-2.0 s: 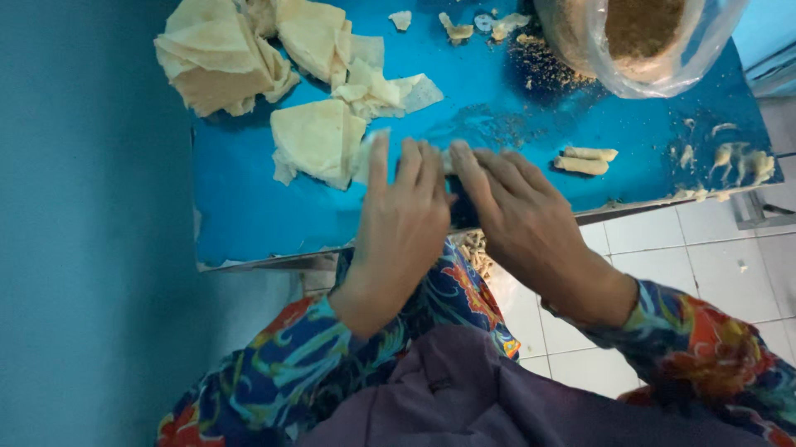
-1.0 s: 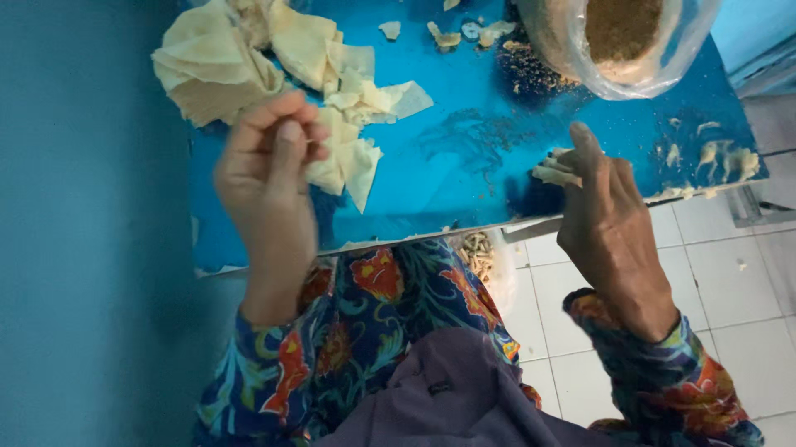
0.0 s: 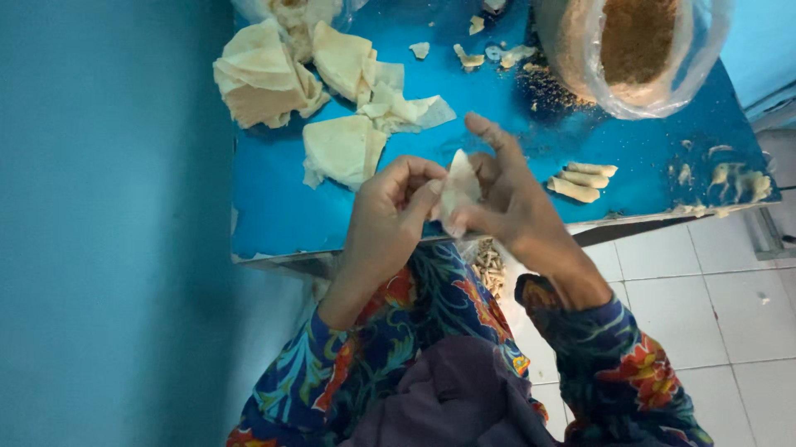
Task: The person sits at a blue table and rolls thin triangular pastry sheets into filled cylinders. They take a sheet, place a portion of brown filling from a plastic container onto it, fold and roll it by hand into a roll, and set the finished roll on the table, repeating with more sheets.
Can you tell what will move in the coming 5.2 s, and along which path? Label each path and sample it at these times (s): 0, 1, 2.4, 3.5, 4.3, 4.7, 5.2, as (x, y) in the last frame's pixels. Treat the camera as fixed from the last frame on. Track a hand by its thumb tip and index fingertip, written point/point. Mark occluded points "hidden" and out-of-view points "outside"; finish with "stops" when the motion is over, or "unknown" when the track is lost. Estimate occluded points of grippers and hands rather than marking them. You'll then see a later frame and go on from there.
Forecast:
thin triangular pastry sheet: (458, 192) (477, 206) stops
torn scrap of pastry sheet: (428, 113) (428, 113) (428, 113) (423, 113) (468, 140) (480, 163) (482, 178)
left hand: (441, 185)/(446, 178) (450, 229)/(457, 206) (448, 242)/(460, 216) (443, 240)/(456, 218) (444, 139)/(446, 138) (465, 159)/(460, 164) (465, 172)/(463, 168)
right hand: (457, 202)/(469, 123) (605, 155)/(614, 103) (547, 190)/(494, 173) (438, 105)/(409, 56) (477, 114)/(441, 55) (489, 143)/(463, 87) (493, 159)/(469, 106)

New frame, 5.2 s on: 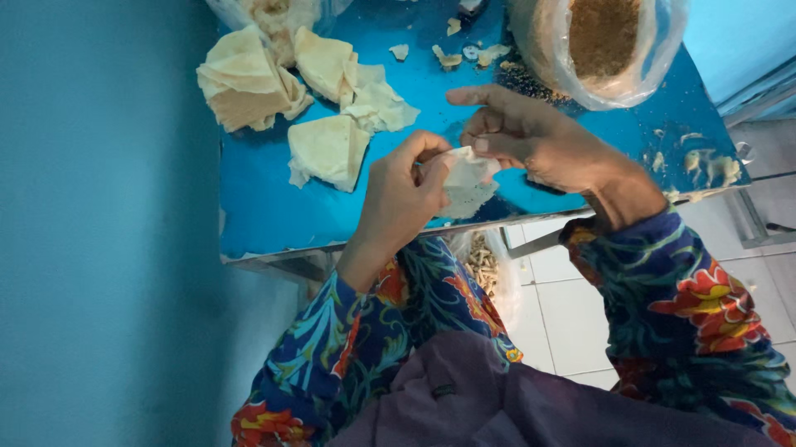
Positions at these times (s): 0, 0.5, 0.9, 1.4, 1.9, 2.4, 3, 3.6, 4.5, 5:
torn scrap of pastry sheet: (468, 166) (471, 177) (468, 163) (481, 143) (492, 158) (474, 166) (463, 188) (471, 194) (464, 192) (464, 192)
left hand: (450, 161)/(449, 158) (455, 161)/(451, 162) (456, 150)/(457, 171) (455, 162)/(444, 168) (356, 91)/(363, 63) (456, 172)/(457, 174) (456, 183)/(448, 178) (451, 213)/(458, 205) (430, 191)/(421, 187) (424, 203)/(416, 202)
right hand: (476, 147)/(451, 97) (477, 151)/(451, 106) (465, 175)/(447, 96) (487, 133)/(485, 63) (490, 149)/(496, 74) (480, 155)/(478, 94) (474, 186)/(471, 117) (479, 179)/(482, 109) (539, 49)/(532, 34) (546, 63)/(538, 45)

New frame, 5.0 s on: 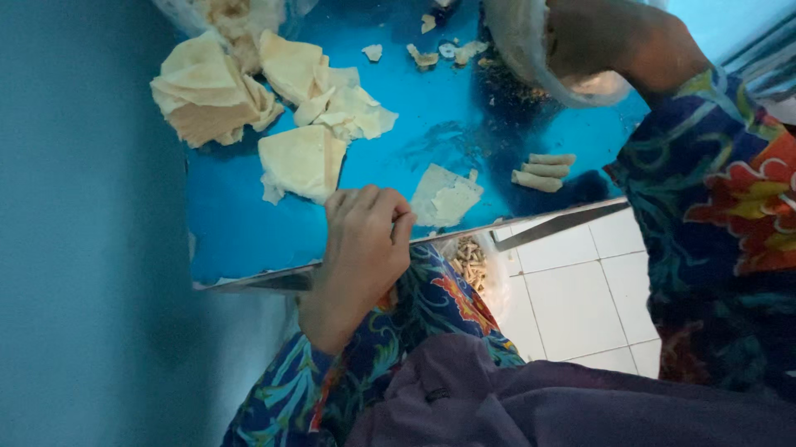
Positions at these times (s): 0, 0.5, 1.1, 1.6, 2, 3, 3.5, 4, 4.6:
thin triangular pastry sheet: (444, 196) (446, 195) (434, 195) (450, 194) (448, 194) (443, 191) (446, 197) (440, 191) (442, 176)
left hand: (413, 216)/(404, 216) (415, 222)/(421, 203) (418, 216)/(416, 210) (428, 212)/(424, 211) (433, 229)/(434, 205) (436, 217)/(440, 204) (427, 197)/(437, 186) (430, 190)/(434, 190) (428, 196)/(428, 186)
right hand: (531, 59)/(521, 41) (589, 31)/(566, 20) (452, 207)/(443, 185) (489, 192)/(481, 148) (492, 198)/(473, 150) (471, 205)/(441, 145) (445, 194)/(422, 123) (448, 194)/(431, 130) (464, 189)/(444, 138)

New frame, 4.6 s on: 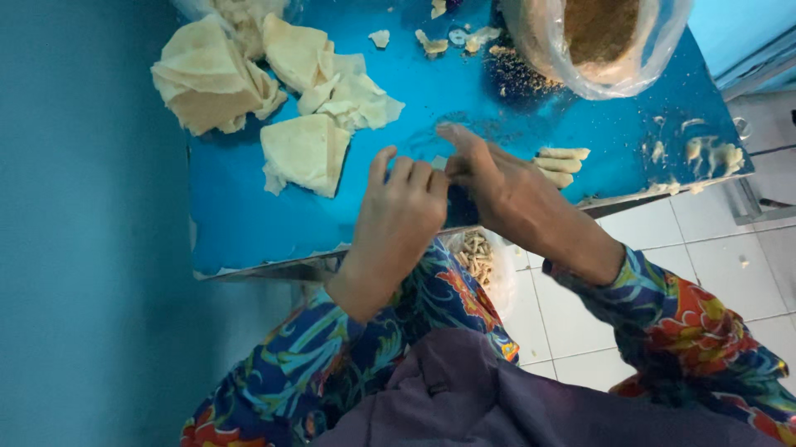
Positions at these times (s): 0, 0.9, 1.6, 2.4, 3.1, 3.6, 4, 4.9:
bunch of filled pastry rolls: (560, 160) hidden (567, 160) (629, 146) hidden hidden hidden hidden
thin triangular pastry sheet: (445, 171) (531, 169) hidden hidden hidden hidden hidden hidden
small stack of pastry sheets: (305, 153) (305, 153) (314, 150) (315, 145) (314, 144) (297, 134) stops
left hand: (430, 191)/(430, 181) (307, 138)/(299, 116) (298, 136)/(282, 124) (289, 121)/(286, 111) (291, 131)/(284, 109) (273, 123)/(260, 105) (277, 121)/(248, 97) (262, 114)/(250, 106)
right hand: (467, 185)/(447, 133) (538, 153)/(527, 119) (557, 153)/(566, 132) (665, 120)/(629, 110) (486, 246)/(500, 222) (414, 199)/(409, 158) (298, 128)/(297, 67) (317, 109)/(327, 65)

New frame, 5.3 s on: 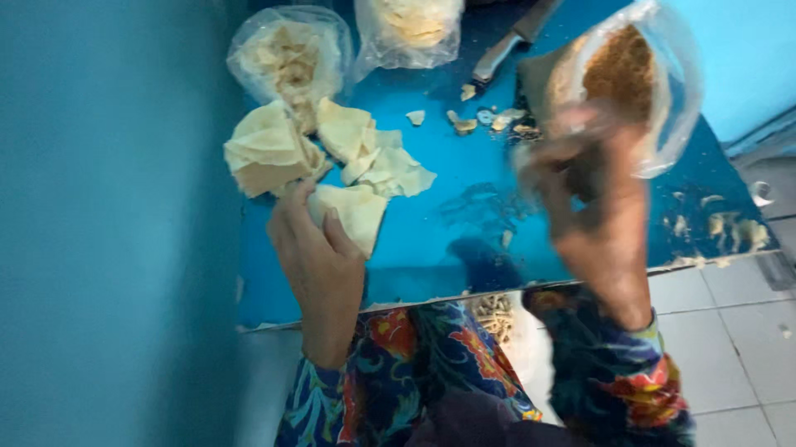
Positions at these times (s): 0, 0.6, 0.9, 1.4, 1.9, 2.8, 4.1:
thin triangular pastry sheet: (532, 168) (466, 256) stops
left hand: (331, 209)/(319, 191) (447, 281)/(451, 267) (452, 280)/(452, 265) (439, 281)/(448, 271) (439, 270)/(438, 266) (430, 275)/(440, 266) (437, 275)/(442, 267)
right hand: (525, 177)/(546, 131) (750, 238)/(724, 202) (782, 269)/(753, 253) (497, 255)/(459, 234) (506, 261)/(462, 240) (589, 120)/(601, 84) (514, 253)/(489, 227)

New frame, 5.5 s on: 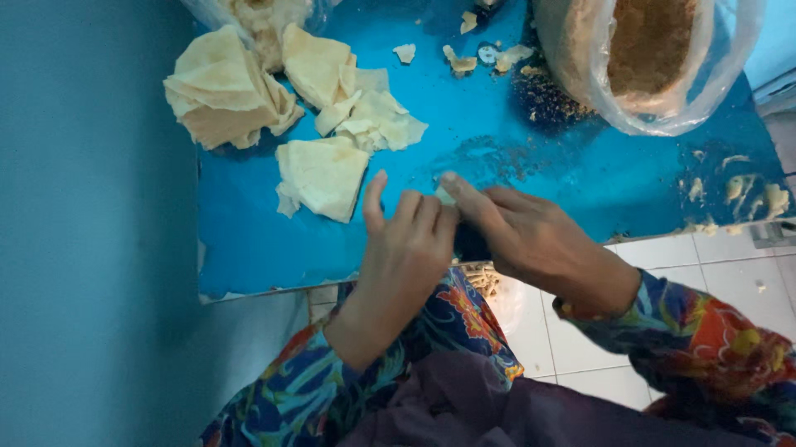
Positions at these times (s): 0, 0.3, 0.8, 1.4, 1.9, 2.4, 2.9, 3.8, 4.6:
thin triangular pastry sheet: (448, 199) (452, 206) (453, 210) (442, 189) (588, 192) (607, 204) stops
small stack of pastry sheets: (322, 176) (322, 176) (322, 176) (322, 176) (322, 176) (326, 201) (430, 250) (444, 139) (371, 234)
left hand: (439, 227)/(443, 215) (436, 209)/(435, 211) (429, 226)/(435, 210) (409, 202)/(369, 142) (323, 190)/(303, 146) (319, 203)/(309, 176) (333, 208)/(313, 162) (315, 193)/(316, 162) (363, 213)/(382, 178)
right hand: (493, 234)/(451, 174) (473, 209)/(442, 133) (472, 221)/(451, 156) (502, 206)/(458, 125) (596, 196)/(621, 146) (412, 223)/(423, 119) (461, 231)/(435, 132) (456, 130)/(476, 14) (415, 214)/(441, 130)

